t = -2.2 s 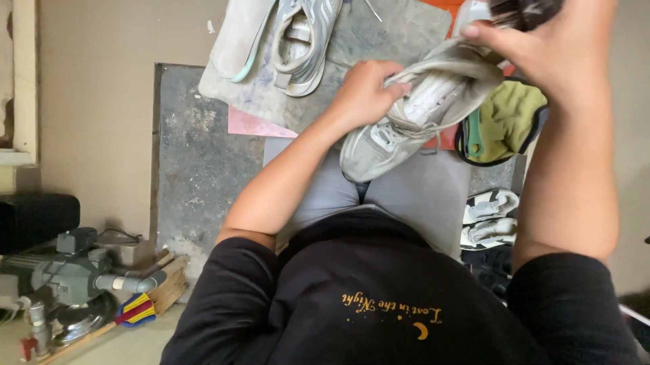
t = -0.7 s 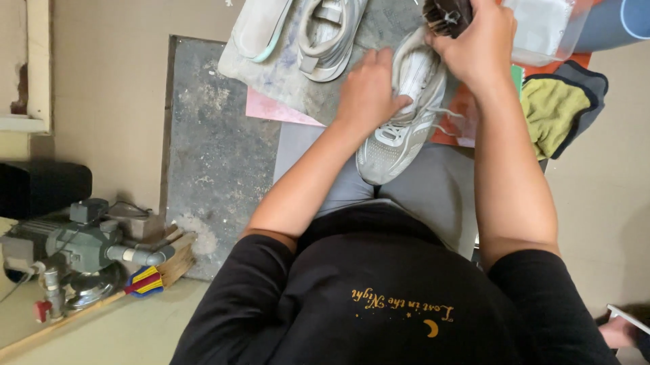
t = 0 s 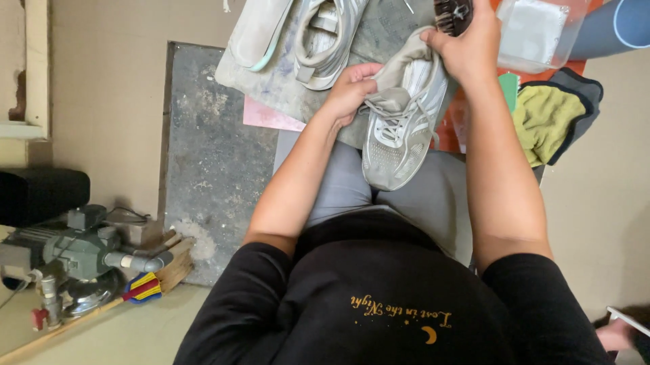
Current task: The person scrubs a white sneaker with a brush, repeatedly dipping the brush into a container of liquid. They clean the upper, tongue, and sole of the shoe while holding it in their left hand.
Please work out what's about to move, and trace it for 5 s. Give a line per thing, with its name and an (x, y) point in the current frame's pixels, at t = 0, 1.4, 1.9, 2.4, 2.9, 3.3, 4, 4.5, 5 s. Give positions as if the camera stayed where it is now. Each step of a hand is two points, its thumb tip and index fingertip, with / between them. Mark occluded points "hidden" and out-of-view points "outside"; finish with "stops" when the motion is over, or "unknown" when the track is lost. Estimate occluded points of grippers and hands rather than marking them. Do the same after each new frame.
dark wooden scrub brush: (453, 15) (519, 16) (487, 22) (394, 76) (380, 101) (413, 69) (423, 51) (403, 62) (456, 29)
left hand: (375, 93)/(392, 74) (376, 91)/(385, 68) (378, 88)/(389, 66) (380, 92)/(385, 66) (388, 83)/(391, 60) (396, 83)/(401, 60) (398, 78)/(406, 53) (399, 80)/(398, 28) (395, 84)/(385, 27)
right hand: (423, 34)/outside (508, 23)/(525, 18) (486, 30)/outside (374, 86)/(395, 70) (369, 119)/(384, 94) (392, 83)/(422, 55) (403, 64)/(437, 33) (384, 76)/(411, 46) (436, 35)/(473, 21)

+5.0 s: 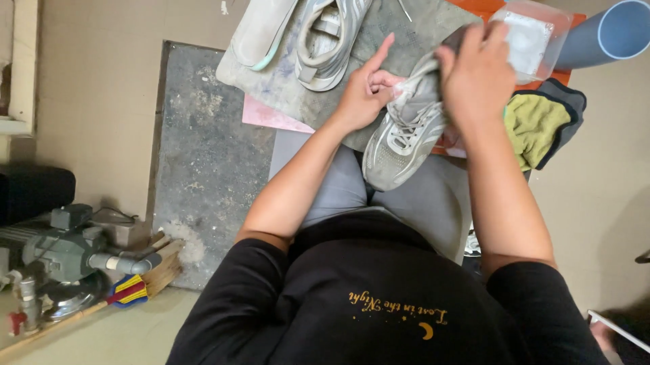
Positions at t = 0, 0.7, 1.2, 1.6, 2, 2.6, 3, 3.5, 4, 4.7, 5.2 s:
white and grey sneaker: (412, 117) (417, 118) (416, 114) (418, 117) (416, 113) (421, 118) (422, 123) (418, 119) (420, 116) (416, 94) (426, 96)
dark wooden scrub brush: (457, 43) (493, 61) (482, 60) (485, 62) (489, 63) (496, 68) (491, 71) (497, 77) (480, 91) (465, 109) (492, 129)
left hand: (398, 93)/(389, 37) (416, 93)/(405, 72) (452, 66)/(451, 48) (466, 45)/(441, 59) (443, 26)/(458, 44) (490, 44)/(464, 62) (488, 18)/(469, 58) (474, 41)/(473, 57) (459, 5)/(463, 38) (373, 9)/(392, 17) (410, 99)/(412, 79)
right hand: (438, 47)/(473, 35) (453, 73)/(503, 45) (456, 80)/(485, 41) (460, 80)/(488, 45) (458, 77)/(490, 48) (462, 81)/(501, 45) (456, 80)/(494, 49) (462, 72)/(500, 58) (443, 89)/(487, 74) (434, 115)/(475, 88) (463, 116)/(498, 112)

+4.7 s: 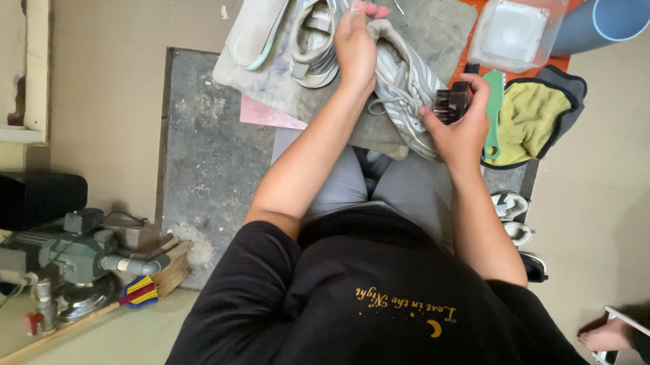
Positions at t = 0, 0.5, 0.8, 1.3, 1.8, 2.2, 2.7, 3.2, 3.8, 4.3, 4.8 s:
white and grey sneaker: (404, 89) (417, 92) (414, 87) (413, 89) (406, 87) (406, 87) (415, 88) (417, 84) stops
dark wooden scrub brush: (453, 102) (480, 122) (471, 121) (472, 113) (458, 71) (458, 69) (453, 66) (495, 67) (468, 48) (527, 1) (500, 11)
left hand: (357, 6)/(377, 13) (401, 95)/(402, 74) (418, 102)/(412, 64) (421, 99)/(435, 41) (414, 94)/(399, 87) (416, 89)/(407, 75) (427, 87)/(430, 65) (400, 94)/(415, 67) (424, 104)/(416, 70) (429, 89)/(420, 71) (416, 78)/(414, 83)
right hand: (422, 110)/(461, 81) (451, 110)/(486, 104) (443, 108)/(476, 103) (441, 103)/(477, 97) (439, 86)/(475, 50) (435, 86)/(467, 49) (430, 93)/(438, 37) (452, 70)/(511, 18) (430, 54)/(466, 8) (516, 8)/outside (494, 27)/(509, 4)

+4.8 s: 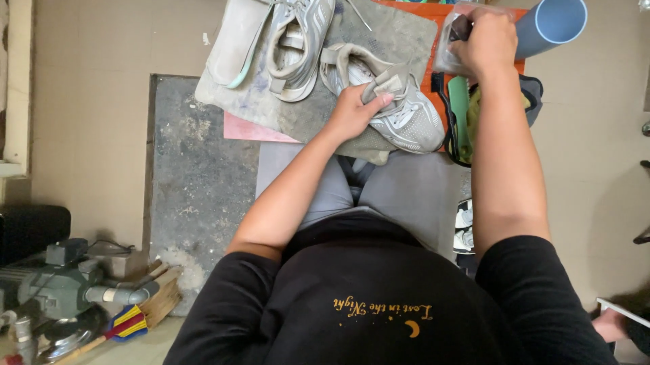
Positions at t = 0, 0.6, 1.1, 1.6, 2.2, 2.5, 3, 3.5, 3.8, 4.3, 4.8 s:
white and grey sneaker: (388, 99) (383, 111) (385, 101) (386, 103) (385, 100) (387, 101) (379, 102) (381, 102) (381, 101) (377, 88) (386, 100)
dark wooden scrub brush: (461, 32) (380, 87) (395, 73) (401, 65) (393, 60) (393, 61) (374, 85) (383, 70) (389, 55) (378, 103) (406, 81)
left hand: (390, 95)/(389, 100) (379, 96)/(380, 94) (387, 99)/(386, 67) (385, 104)/(387, 71) (386, 102)/(386, 67) (385, 102)/(387, 69) (379, 104)/(382, 70) (384, 101)/(385, 63) (384, 97)/(390, 79) (376, 69)/(385, 76) (375, 66)/(383, 63)
right hand: (457, 46)/(468, 26) (367, 104)/(383, 69) (385, 74)/(399, 60) (396, 55)/(408, 53) (394, 46)/(406, 49) (393, 43)/(406, 49) (366, 87)/(384, 86) (384, 51)/(395, 59) (398, 35)/(404, 54) (359, 105)/(383, 93) (392, 77)/(411, 69)

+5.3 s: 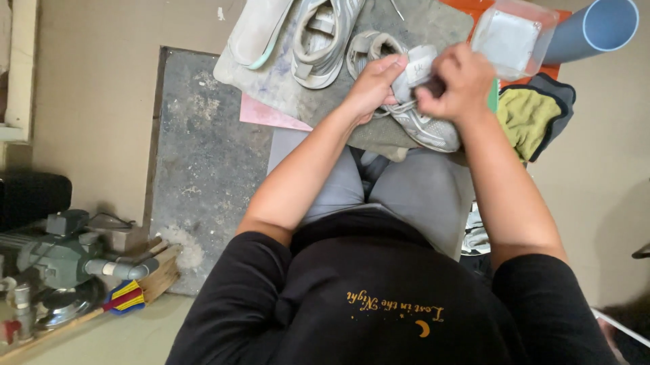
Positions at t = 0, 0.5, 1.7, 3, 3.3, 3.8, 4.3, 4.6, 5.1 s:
white and grey sneaker: (408, 93) (405, 85) (395, 75) (414, 93) (424, 87) (466, 58) (455, 61) (444, 63) (421, 62)
dark wooden scrub brush: (433, 87) (409, 110) (403, 67) (437, 36) (493, 99) (531, 84) (502, 68) (493, 71) (466, 63)
left hand: (405, 57)/(415, 60) (404, 56)/(414, 57) (402, 52)/(409, 64) (406, 52)/(414, 62) (444, 68)/(420, 82) (439, 72)/(430, 53) (435, 95)/(431, 85) (438, 102)/(427, 111) (435, 77)/(434, 72)
right hand: (416, 88)/(436, 69) (393, 118)/(416, 94) (408, 50)/(421, 53) (464, 4)/(449, 34) (530, 66)/(499, 68) (507, 71)/(551, 58) (460, 67)/(534, 32) (463, 81)/(538, 13) (445, 70)/(473, 22)

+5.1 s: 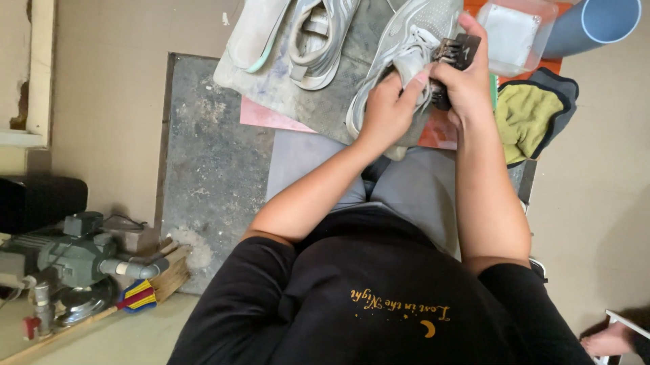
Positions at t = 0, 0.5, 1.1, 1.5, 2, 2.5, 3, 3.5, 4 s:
dark wooden scrub brush: (454, 61) (447, 59) (476, 49) (415, 81) hidden hidden hidden (494, 49) (440, 119)
left hand: (421, 76)/(422, 71) (403, 75)/(413, 16) (415, 120)/(424, 72) (407, 124)/(415, 109) (407, 120)/(427, 98) (411, 118)/(414, 113) (404, 122)/(411, 99) (424, 112)/(412, 62) (374, 102)/(361, 92)
right hand: (433, 68)/(460, 18) (421, 74)/(453, 21) (459, 38)/(483, 16) (398, 86)/(422, 78) (405, 40)/(423, 44) (363, 93)/(381, 94) (366, 82)/(386, 84) outside/(514, 13) (417, 120)/(436, 88)

